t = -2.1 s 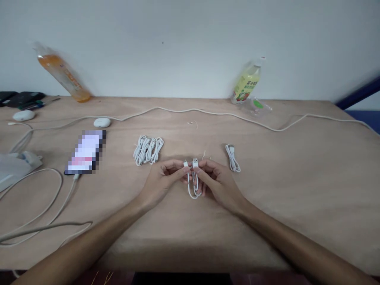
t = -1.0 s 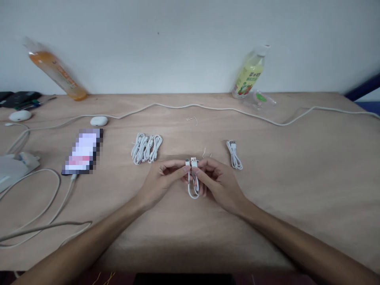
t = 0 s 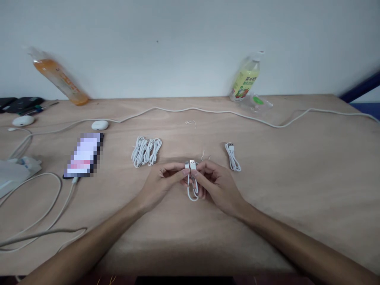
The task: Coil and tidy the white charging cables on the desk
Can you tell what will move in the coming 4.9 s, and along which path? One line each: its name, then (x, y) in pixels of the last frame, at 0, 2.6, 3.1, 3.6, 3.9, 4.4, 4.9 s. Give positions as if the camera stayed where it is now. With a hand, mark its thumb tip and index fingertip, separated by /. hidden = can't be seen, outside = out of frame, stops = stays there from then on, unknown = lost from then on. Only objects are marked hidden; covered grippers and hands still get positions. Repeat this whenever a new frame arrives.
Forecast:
left hand: (194, 172)/(196, 173) (194, 172)/(192, 177) (193, 172)/(190, 179) (194, 171)/(190, 177) (195, 170)/(191, 177) (191, 166)/(192, 177) (188, 165)/(192, 168)

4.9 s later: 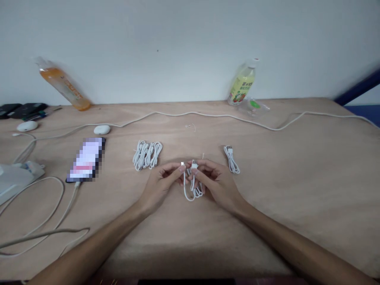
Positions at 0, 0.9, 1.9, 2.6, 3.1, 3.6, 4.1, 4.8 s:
right hand: (190, 169)/(185, 167) (189, 169)/(189, 178) stops

